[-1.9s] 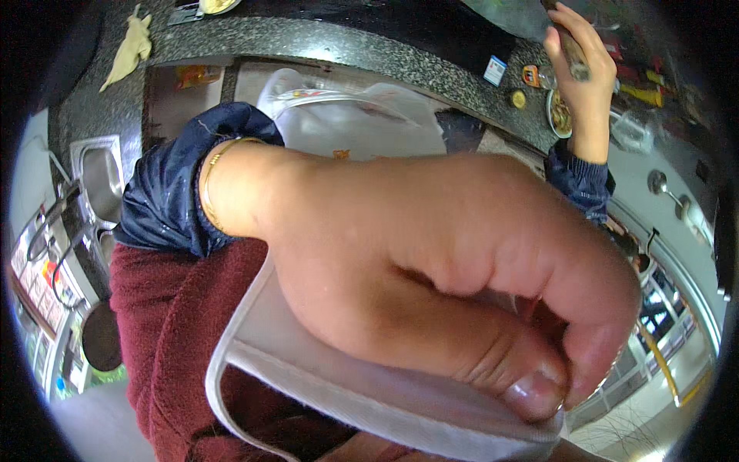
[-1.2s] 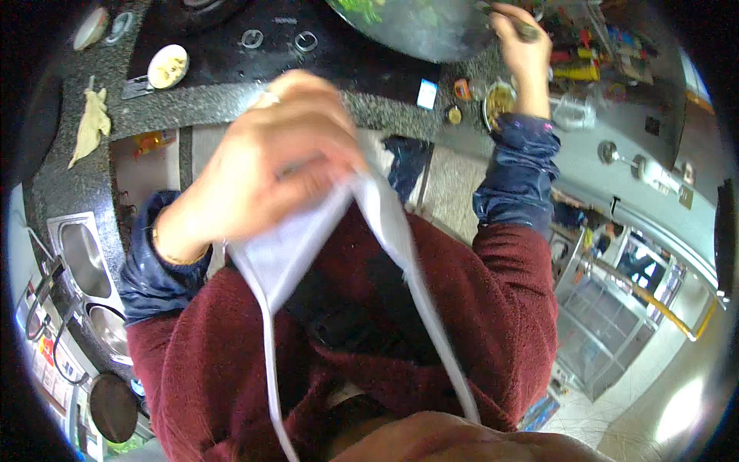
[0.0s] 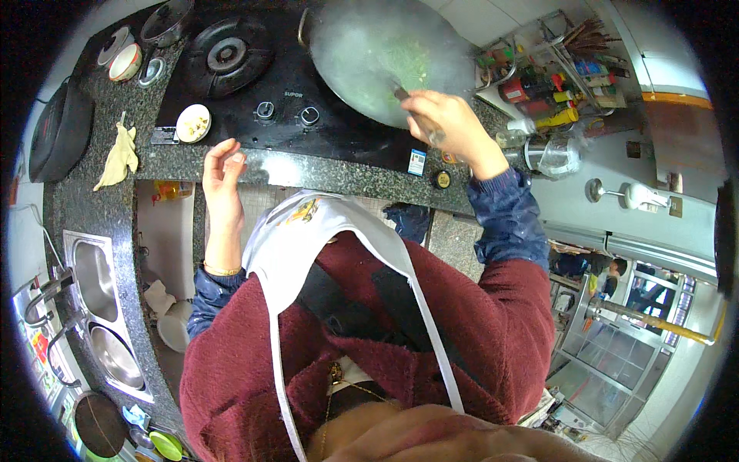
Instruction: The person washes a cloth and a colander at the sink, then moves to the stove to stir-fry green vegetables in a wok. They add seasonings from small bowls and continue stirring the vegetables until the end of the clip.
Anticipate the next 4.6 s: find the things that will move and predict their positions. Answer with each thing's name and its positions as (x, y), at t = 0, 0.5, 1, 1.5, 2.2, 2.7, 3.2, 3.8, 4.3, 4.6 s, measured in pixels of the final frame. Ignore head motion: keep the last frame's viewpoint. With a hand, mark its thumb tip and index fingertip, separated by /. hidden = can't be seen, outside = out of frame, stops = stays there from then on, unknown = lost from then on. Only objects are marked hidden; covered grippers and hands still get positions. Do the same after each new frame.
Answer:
metal spatula with wooden handle: (400, 92) (401, 88) (466, 49) (408, 99) (482, 85) (418, 60) (410, 115) (445, 70) (429, 71) (477, 85)
sliced green vegetables: (393, 69) (381, 59) (390, 73) (383, 82) (384, 66) (370, 68) (381, 78) (379, 57) (366, 56) (368, 59)
left hand: (239, 155)/(232, 142) (237, 171)/(232, 157) (245, 192)/(239, 179) (251, 182)/(246, 169) (225, 186)/(223, 175) (220, 186)/(220, 175) (226, 178)/(225, 168) (219, 182)/(218, 173) stops
right hand: (412, 116)/(407, 101) (407, 109)/(404, 95) (474, 39)/(476, 39) (440, 148)/(427, 132) (496, 75)/(497, 84) (418, 67)/(421, 55) (417, 133)/(411, 116) (464, 74)/(463, 70) (453, 72)/(448, 71) (493, 72)/(490, 78)

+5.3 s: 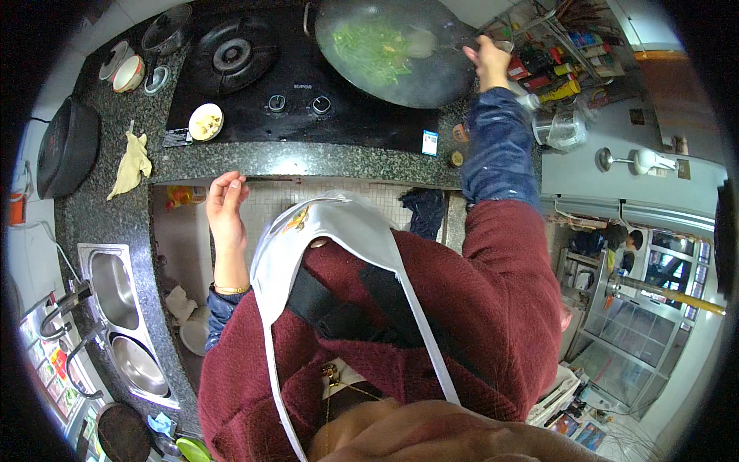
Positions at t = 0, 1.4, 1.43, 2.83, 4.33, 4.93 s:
metal spatula with wooden handle: (464, 44) (409, 100) stops
small round jar lid: (456, 158) (453, 157) (456, 156) (457, 147) (505, 61) hidden
small glass jar with orange label: (462, 132) (462, 132) (462, 132) (445, 154) (500, 66) hidden
sliced green vegetables: (371, 49) (386, 54) stops
left hand: (236, 181)/(235, 174) (273, 169)/(274, 163) (274, 170)/(275, 164) (352, 189)/(354, 185) (403, 180)/(390, 164) (318, 149)/(309, 147)
right hand: (478, 35)/(479, 38) (445, 156)/(467, 153) (449, 156)/(469, 154) (443, 156)/(455, 139) (492, 69)/(510, 67) (424, 168)/(413, 160)

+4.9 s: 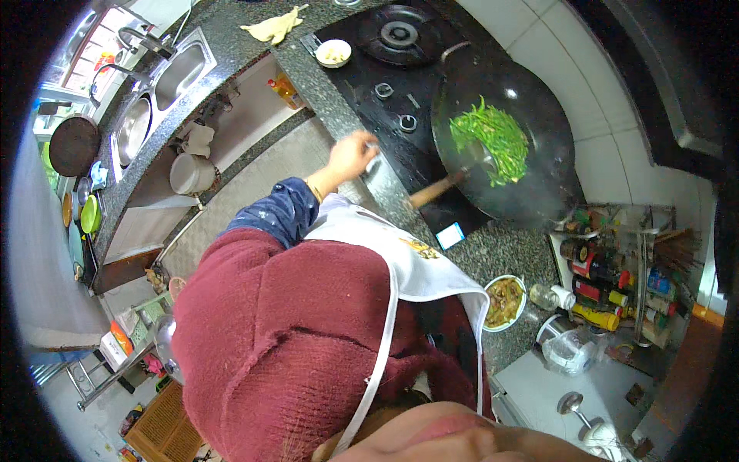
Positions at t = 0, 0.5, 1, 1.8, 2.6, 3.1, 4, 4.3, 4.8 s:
pale yellow cloth: (275, 27) (280, 31) (253, 80) (423, 268) (537, 211) (512, 246) (526, 278) (518, 230) (490, 234)
bowl of cooked brownish vegetables: (502, 303) (502, 303) (502, 303) (502, 303) (502, 303) (502, 303) (524, 328) stops
left hand: (373, 149)/(370, 142) (285, 54)/(282, 45) (263, 76)/(267, 80) (375, 227)/(392, 225) (360, 230)/(358, 224) (378, 239)/(377, 236) (373, 242)/(373, 236) (381, 254)/(380, 252) (386, 251)/(386, 247)
right hand: (428, 250)/(428, 236) (342, 221)/(349, 207) (259, 107)/(282, 70) (436, 269)/(444, 259) (514, 200)/(530, 197) (496, 233)/(515, 237) (524, 266)/(536, 265) (501, 224)/(508, 219) (465, 221)/(481, 218)

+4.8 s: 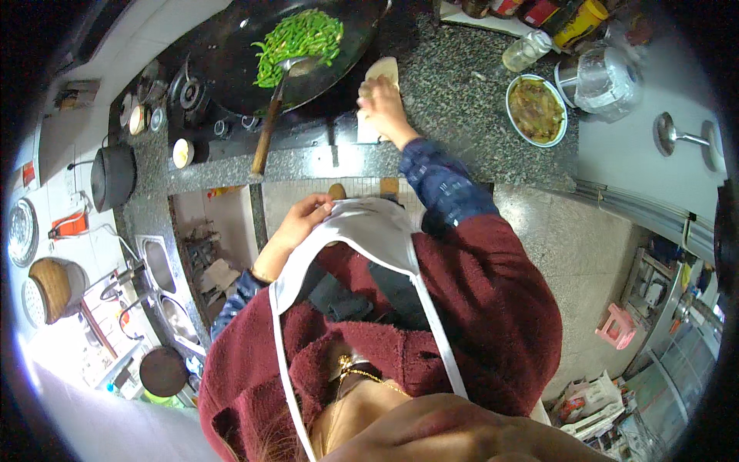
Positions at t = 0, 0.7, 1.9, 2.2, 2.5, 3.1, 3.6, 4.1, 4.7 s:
metal spatula with wooden handle: (275, 104) (275, 104) outside (247, 65) (231, 92) (259, 83) (245, 109) (254, 101) outside
pale yellow cloth: (379, 90) (336, 171) (225, 167) (268, 166) (320, 161) (302, 158) (287, 173) (297, 143) (154, 178)
sliced green vegetables: (299, 43) (299, 43) (317, 35) (271, 55) (260, 82) (272, 65) (258, 79) (262, 76) (302, 40)
left hand: (329, 205)/(333, 200) (346, 145)/(348, 115) (231, 167)/(219, 162) (286, 156)/(268, 149) (339, 177)/(329, 150) (297, 181)/(301, 162) (274, 188)/(278, 172) (285, 165)/(293, 150) (157, 190)/(150, 180)
right hand: (364, 106)/(372, 88) (294, 170)/(257, 150) outside (251, 78)/(241, 67) (257, 124)/(236, 116) (270, 103)/(259, 88) (257, 130)/(243, 115) (267, 123)/(253, 111) outside

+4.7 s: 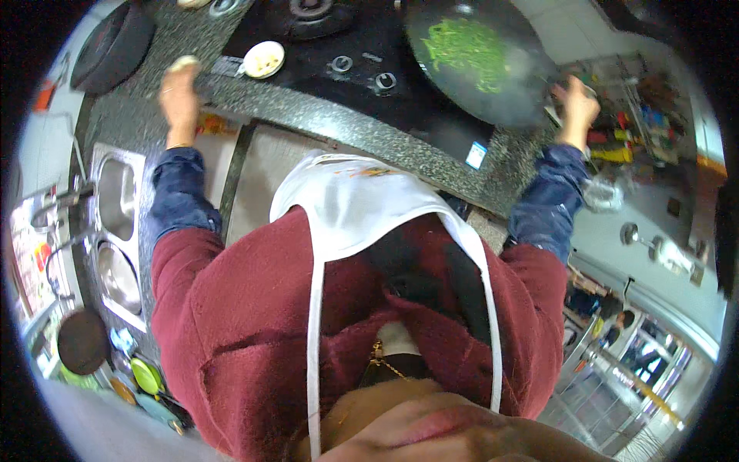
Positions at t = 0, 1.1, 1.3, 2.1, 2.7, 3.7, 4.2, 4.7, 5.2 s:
metal spatula with wooden handle: (554, 79) (551, 100) (525, 74) (496, 85) (444, 94) (480, 102) stops
pale yellow cloth: (182, 67) (158, 81) stops
small white bowl of chopped garlic: (263, 60) (263, 60) (263, 60) (259, 62) (304, 64) (376, 94) (375, 95) (381, 91) (391, 104)
sliced green vegetables: (466, 52) (468, 50) (461, 44) (438, 42) (436, 38) (444, 59) stops
left hand: (192, 82)/(194, 64) (283, 128)/(276, 113) (276, 129)/(270, 117) (254, 75)/(253, 76) (291, 78)/(297, 69) (359, 100)/(369, 88) (361, 102)/(367, 88) (363, 99)/(369, 86) (376, 110)/(379, 91)
right hand: (572, 76)/(570, 79) (574, 100)/(569, 102) (551, 87)/(549, 83) (506, 122)/(503, 104) (434, 102)/(431, 85) (384, 111)/(379, 101) (377, 120)/(372, 115) (409, 114)/(398, 108) (402, 126)/(395, 120)

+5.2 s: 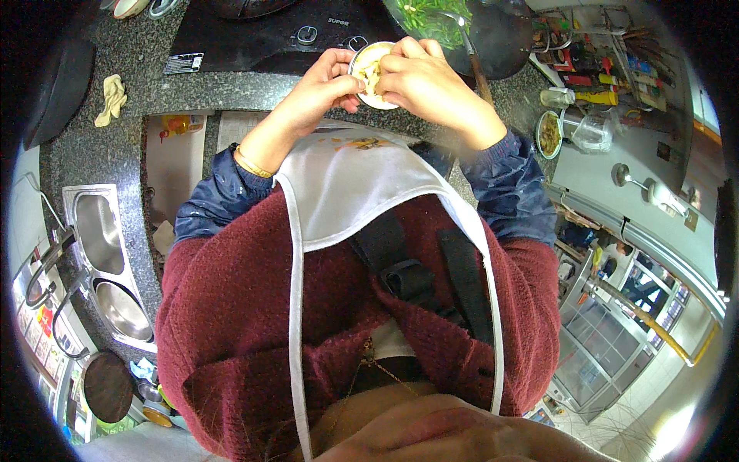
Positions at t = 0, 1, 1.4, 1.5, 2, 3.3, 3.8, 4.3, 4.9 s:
left hand: (362, 81)/(359, 59) (355, 75)/(355, 64) (362, 82)/(362, 74) (361, 81)/(363, 75) (356, 79)/(355, 63) stops
right hand: (392, 94)/(384, 88) (381, 107)/(382, 93) (389, 106)/(386, 97) (391, 106)/(386, 97) (391, 88)/(382, 80) (396, 96)/(378, 90) (387, 98)/(373, 93) (395, 95)/(386, 93) (395, 96)/(383, 92)

